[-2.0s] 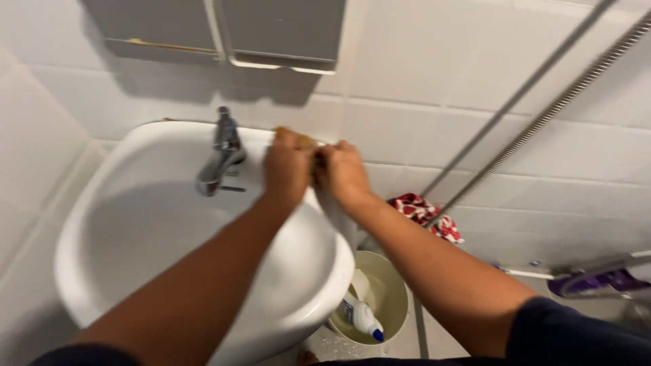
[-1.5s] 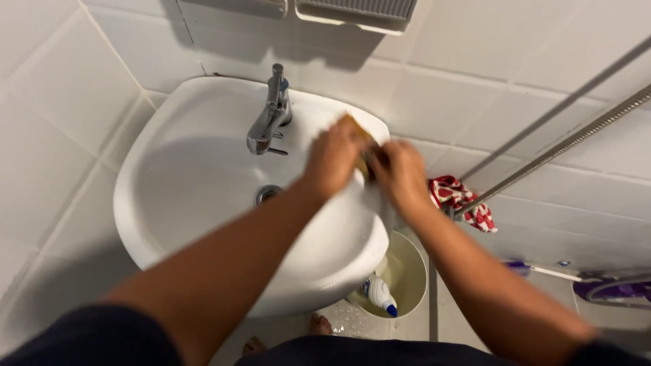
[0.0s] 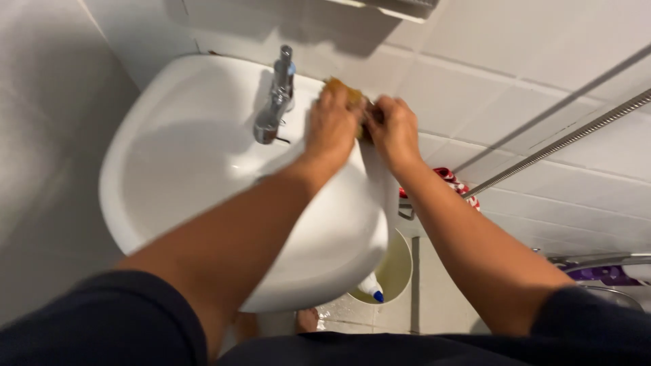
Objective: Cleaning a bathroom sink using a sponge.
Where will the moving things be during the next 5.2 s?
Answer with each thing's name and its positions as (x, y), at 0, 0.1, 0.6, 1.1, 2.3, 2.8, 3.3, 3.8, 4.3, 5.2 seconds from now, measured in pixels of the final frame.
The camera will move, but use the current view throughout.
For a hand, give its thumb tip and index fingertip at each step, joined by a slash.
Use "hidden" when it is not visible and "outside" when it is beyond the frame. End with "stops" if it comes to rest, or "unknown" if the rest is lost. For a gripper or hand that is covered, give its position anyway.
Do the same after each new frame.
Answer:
yellow-brown scouring sponge: (352, 105) (364, 122) (292, 263) (268, 254) (194, 246) (212, 167) (193, 173) (138, 230) (123, 232) (98, 86)
left hand: (365, 109)/(360, 98) (376, 128)/(364, 117) (288, 266)/(292, 263) (255, 264)/(253, 264) (184, 223)/(180, 221) (211, 187)/(221, 174) (193, 210)/(206, 191) (134, 233)/(135, 222) (98, 228)/(99, 221) (105, 98)/(104, 84)
right hand: (369, 118)/(377, 117) (379, 136)/(388, 138) (297, 257)/(300, 250) (274, 264)/(280, 261) (190, 246)/(204, 248) (194, 205)/(206, 204) (175, 231)/(194, 232) (126, 239)/(141, 242) (117, 245)/(124, 242) (102, 119)/(99, 103)

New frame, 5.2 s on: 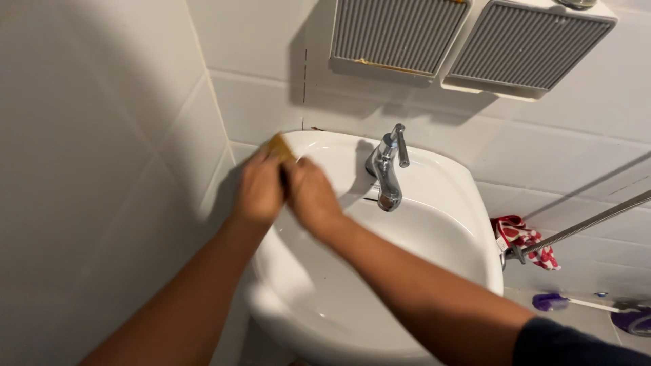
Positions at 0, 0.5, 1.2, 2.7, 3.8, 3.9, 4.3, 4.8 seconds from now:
yellow-brown scouring sponge: (282, 159) (302, 163) (346, 170) (503, 240) (438, 228) (386, 217) (426, 226) (399, 206)
left hand: (280, 168)/(281, 156) (308, 185)/(307, 158) (348, 191)/(352, 166) (499, 268)/(500, 249) (430, 221)/(424, 220) (402, 212)/(393, 208) (349, 199)/(344, 200) (395, 205)/(389, 202)
right hand: (289, 186)/(288, 173) (318, 198)/(317, 181) (347, 210)/(337, 204) (521, 247)/(518, 235) (476, 259)/(463, 251) (460, 253)/(447, 239) (427, 243)/(421, 241) (415, 224)/(409, 219)

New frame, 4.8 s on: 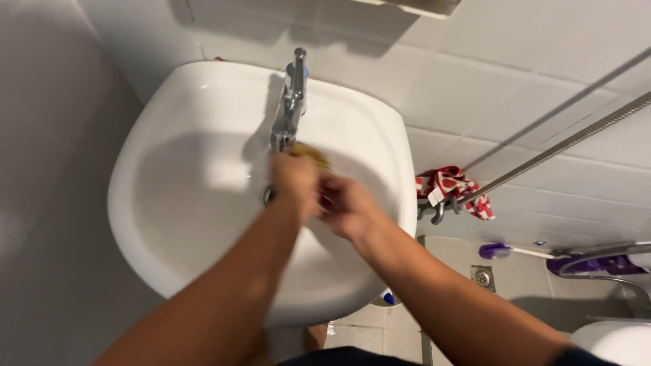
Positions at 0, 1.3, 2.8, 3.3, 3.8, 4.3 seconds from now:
yellow-brown scouring sponge: (308, 163) (294, 176) (322, 209) (306, 189) (305, 178) (303, 186)
left hand: (301, 161)/(298, 157) (289, 180)/(284, 177) (309, 226)/(312, 226) (299, 206)/(300, 200) (300, 206)/(304, 200) (292, 214)/(293, 209)
right hand: (322, 183)/(316, 177) (303, 202)/(302, 192) (327, 242)/(331, 242) (315, 219)/(315, 210) (313, 205)/(307, 184) (305, 218)/(306, 200)

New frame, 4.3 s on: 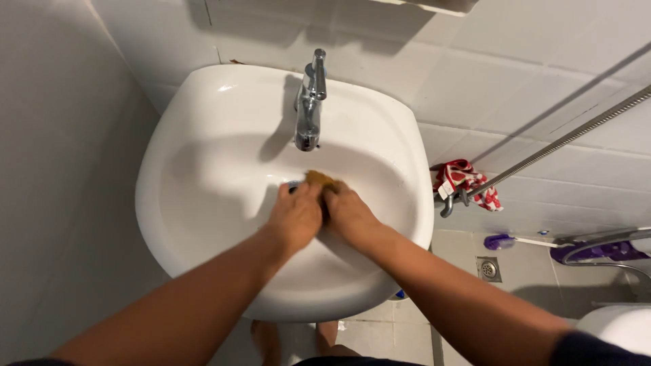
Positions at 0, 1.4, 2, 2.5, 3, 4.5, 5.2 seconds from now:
yellow-brown scouring sponge: (321, 186) (311, 179) (330, 195) (340, 213) (319, 184) (277, 226) (262, 220)
left hand: (312, 215)/(313, 209) (311, 206)/(313, 192) (321, 216)/(325, 210) (322, 237)/(326, 230) (307, 209)/(311, 195) (266, 235)/(268, 230) (257, 239)/(256, 234)
right hand: (325, 218)/(325, 200) (318, 206)/(313, 192) (339, 215)/(333, 208) (347, 230)/(340, 215) (329, 206)/(322, 194) (274, 245)/(282, 221) (256, 255)/(266, 238)

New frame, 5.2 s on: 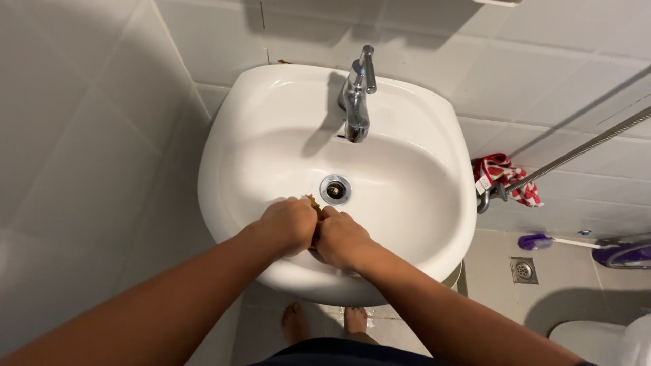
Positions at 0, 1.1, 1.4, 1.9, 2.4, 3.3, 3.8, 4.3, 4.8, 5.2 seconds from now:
yellow-brown scouring sponge: (313, 210) (325, 188) (319, 200) (322, 212) (324, 191) (360, 211) (378, 206) (369, 195) (361, 181) (379, 188)
left hand: (309, 228)/(307, 224) (314, 207)/(315, 200) (307, 222)/(307, 213) (310, 233)/(310, 226) (312, 210)/(312, 202) (350, 235)/(353, 223) (391, 232)/(384, 224) (385, 221)/(375, 208) (380, 200)/(357, 179) (389, 205)/(374, 190)
right hand: (310, 243)/(317, 228) (311, 222)/(327, 208) (306, 241)/(314, 224) (312, 246)/(323, 220) (309, 224)/(323, 214) (362, 246)/(369, 236) (399, 223)/(395, 220) (390, 209)/(385, 203) (388, 199)/(382, 193) (397, 203)/(392, 195)

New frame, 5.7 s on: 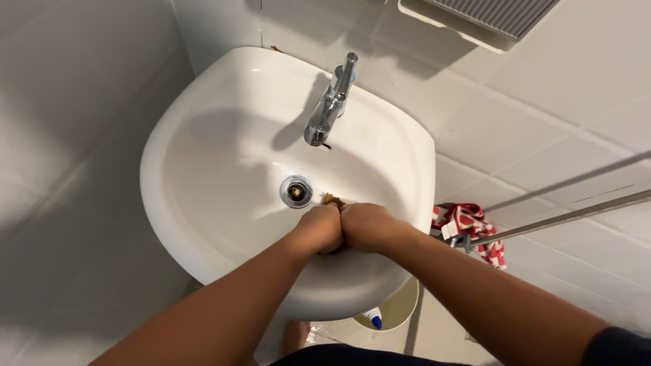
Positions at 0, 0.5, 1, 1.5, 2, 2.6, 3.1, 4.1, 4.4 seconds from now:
yellow-brown scouring sponge: (335, 205) (325, 191) (306, 170) (322, 189) (341, 210) (336, 201) (310, 171) (339, 211) (309, 171)
left hand: (335, 227)/(332, 214) (323, 207)/(317, 188) (315, 182)/(310, 182) (325, 206)/(321, 195) (337, 227)/(334, 217) (331, 212)/(329, 200) (318, 192)/(306, 171) (336, 238)/(336, 228) (318, 195)/(307, 173)
right hand: (343, 231)/(345, 221) (333, 218)/(336, 212) (325, 195)/(325, 190) (333, 217)/(333, 210) (351, 233)/(352, 232) (341, 231)/(347, 224) (330, 199)/(332, 197) (351, 238)/(355, 235) (328, 198)/(331, 196)

